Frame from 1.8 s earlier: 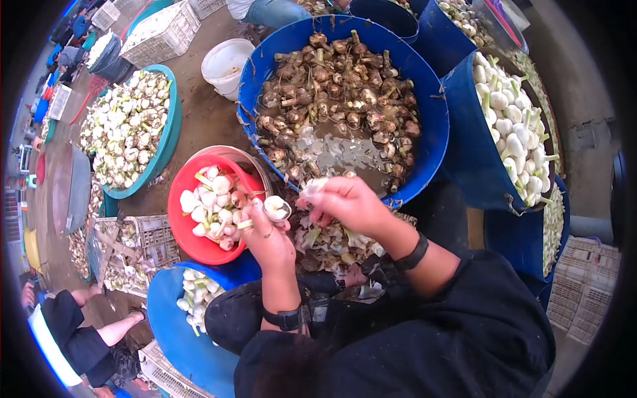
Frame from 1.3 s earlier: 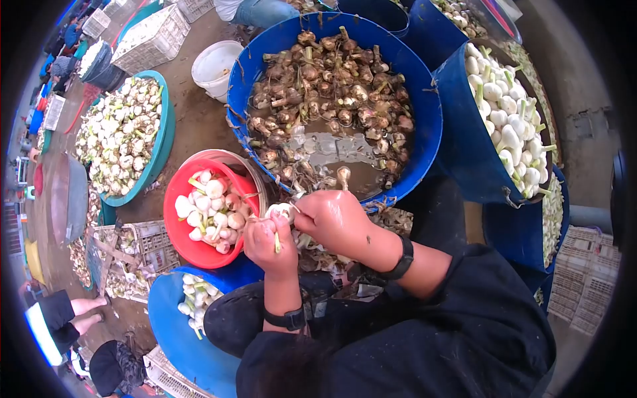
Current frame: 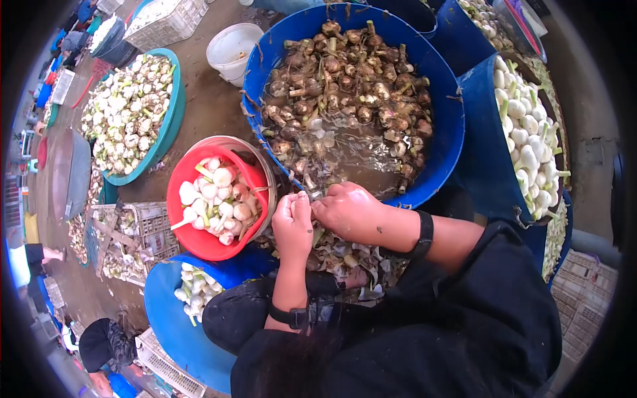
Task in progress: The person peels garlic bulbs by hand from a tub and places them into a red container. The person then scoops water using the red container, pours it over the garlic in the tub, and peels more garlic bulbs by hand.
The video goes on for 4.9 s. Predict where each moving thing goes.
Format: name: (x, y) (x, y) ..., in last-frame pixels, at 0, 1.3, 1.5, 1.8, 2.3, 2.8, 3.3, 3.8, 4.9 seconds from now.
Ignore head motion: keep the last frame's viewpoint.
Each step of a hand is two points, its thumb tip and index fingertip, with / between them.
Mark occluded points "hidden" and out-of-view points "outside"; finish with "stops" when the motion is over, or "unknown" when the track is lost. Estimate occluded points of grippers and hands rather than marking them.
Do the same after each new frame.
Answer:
garlic bulb with stalk: (311, 202) (342, 242) (388, 268) hidden hidden hidden hidden hidden hidden
garlic bulb with green stalk: hidden hidden hidden hidden (366, 112) (338, 177) (358, 211) (363, 228) (362, 236)
left hand: (300, 191)/(304, 195) (316, 240)/(324, 235) (345, 252)/(356, 247) (239, 254)/(257, 243) (293, 193)/(290, 189) (332, 146)/(333, 160) (350, 183)/(363, 187) (358, 201)/(367, 191) (349, 229)/(336, 220)
right hand: (327, 217)/(331, 211) (384, 257)/(391, 247) (403, 288)/(403, 265) (393, 252)/(376, 238) (362, 121)/(365, 115) (349, 191)/(351, 187) (373, 207)/(366, 217) (380, 228)/(375, 227) (376, 239)/(373, 226)

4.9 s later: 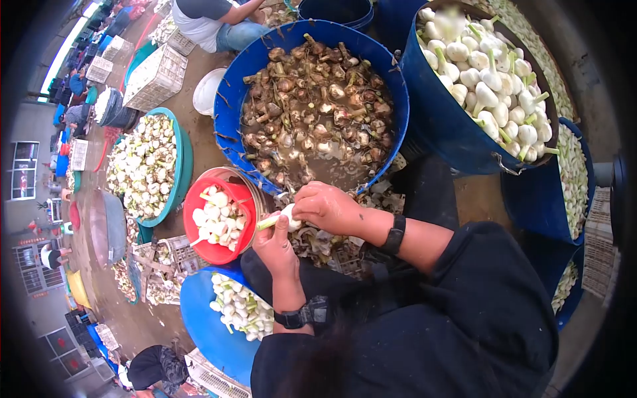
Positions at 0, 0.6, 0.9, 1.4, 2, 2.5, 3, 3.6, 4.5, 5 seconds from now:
garlic bulb with green stalk: (292, 216) (277, 222) hidden hidden hidden hidden hidden hidden hidden hidden
small garlic bulb with stalk: hidden hidden hidden (296, 158) (303, 199) (301, 208) (293, 214) (314, 222) hidden hidden
left hand: (281, 213)/(275, 208) (262, 215)/(273, 215) (211, 225)/(227, 218) (266, 179)/(271, 179) (287, 190)/(294, 181) (306, 212)/(296, 195) (293, 219)/(282, 204) (304, 229)/(295, 207) (211, 226)/(203, 224) (295, 210)/(293, 221)
right hand: (301, 216)/(292, 205) (289, 232)/(301, 221) (302, 152)/(300, 148) (295, 152)/(300, 156) (311, 189)/(313, 204) (311, 185)/(305, 192) (301, 214)/(310, 223) (320, 217)/(329, 222) (292, 164)/(298, 159) (292, 167)/(300, 165)

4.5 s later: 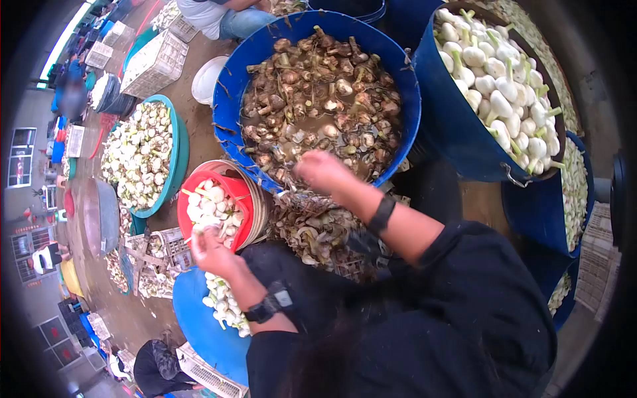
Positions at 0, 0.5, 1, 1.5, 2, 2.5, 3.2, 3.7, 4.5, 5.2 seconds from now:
garlic bulb with stalk: hidden (293, 164) (299, 211) (311, 227) (284, 224) (272, 236) hidden hidden hidden hidden
garlic bulb with stalk: hidden hidden hidden hidden hidden hidden (312, 155) (290, 194) (306, 231) (267, 267)
left hand: (207, 226)/(198, 224) (296, 211)/(294, 222) (286, 195)/(298, 196) (318, 235)/(304, 208) (272, 229)/(277, 223) (260, 232)/(270, 229) (293, 219)/(298, 228) (281, 185)/(283, 188) (301, 224)/(297, 209) (231, 250)/(235, 253)
right hand: (296, 163)/(302, 158) (294, 163)/(302, 161) (306, 209)/(314, 213) (312, 211)/(312, 217) (328, 237)/(324, 239) (299, 244)/(304, 225) (303, 154)/(303, 154) (298, 207)/(309, 206) (306, 217)/(312, 218) (358, 154)/(340, 165)

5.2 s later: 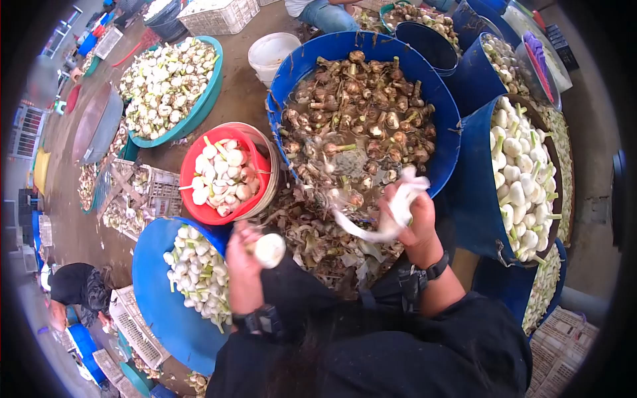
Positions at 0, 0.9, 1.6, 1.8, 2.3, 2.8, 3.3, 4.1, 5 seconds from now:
garlic bulb with thick green stalk: hidden hidden (332, 204) (347, 225) (366, 237) (302, 207) (274, 214) (278, 213) (292, 213)
left hand: (239, 218)/(241, 223) (328, 204)/(332, 205) (330, 184)/(334, 175) (349, 205)/(352, 190) (374, 249)/(372, 218) (278, 201)/(284, 200) (240, 192)/(257, 201) (236, 201)/(255, 209) (295, 214)/(285, 227)
right hand: (417, 184)/(401, 186) (329, 161)/(334, 157) (343, 217)/(345, 215) (359, 224)/(359, 229) (372, 215)/(371, 227) (364, 261)/(362, 241) (333, 257)/(328, 252) (322, 231)/(329, 231) (309, 216)/(313, 216)

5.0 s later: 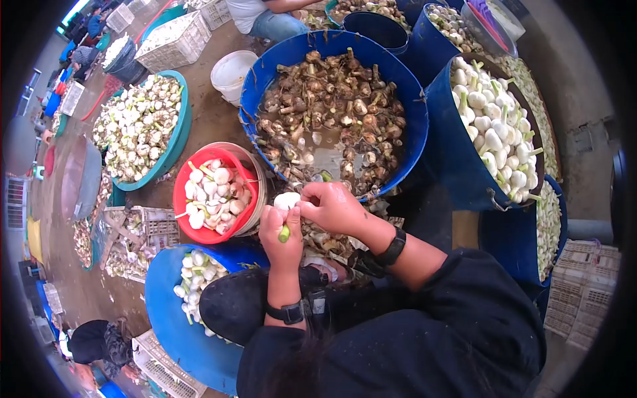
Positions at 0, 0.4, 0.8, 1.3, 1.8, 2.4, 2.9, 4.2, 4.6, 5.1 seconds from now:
garlic bulb with thick green stalk: (288, 203) (273, 210) (257, 210) hidden hidden hidden hidden hidden hidden hidden
left hand: (291, 203)/(284, 218) (235, 209)/(255, 209) (234, 210)/(244, 205) (310, 223)/(299, 224) (234, 188)/(236, 185) (240, 199)/(239, 198) (201, 190)/(202, 190) (211, 200)/(212, 192) (217, 188)/(219, 184) (218, 155)/(216, 154)
right hand: (304, 202)/(308, 202) (321, 228)/(324, 221) (313, 225)/(310, 221) (311, 215)/(310, 222) (322, 229)/(321, 224) (307, 202)/(319, 187) stops

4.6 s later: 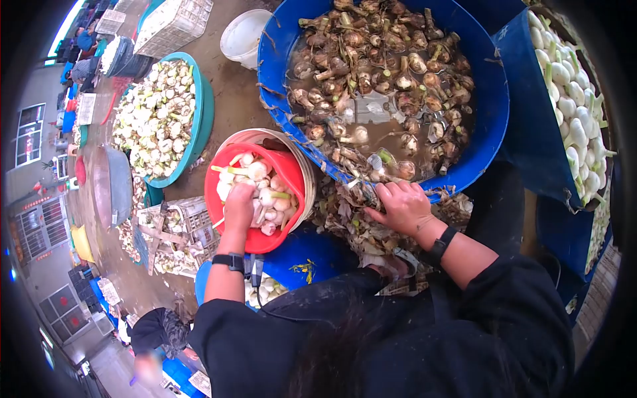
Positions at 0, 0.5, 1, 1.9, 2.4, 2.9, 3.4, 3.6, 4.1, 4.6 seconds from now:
left hand: (253, 192)/(254, 186) (245, 153)/(243, 151) (251, 156)/(248, 155) (299, 205)/(294, 211) (239, 200)/(223, 195) (233, 200)/(214, 195) (229, 219)/(218, 213) (235, 220)/(235, 216) (226, 225)/(212, 235) (219, 229)/(220, 228)
right hand: (372, 208)/(384, 190) (371, 208)/(383, 191) (373, 205)/(384, 188) (372, 206)/(381, 187) (371, 205)/(380, 188) (371, 205)/(381, 187) (370, 208)/(380, 188) (372, 208)/(378, 185) (362, 214)/(349, 176) (263, 159)/(262, 154)

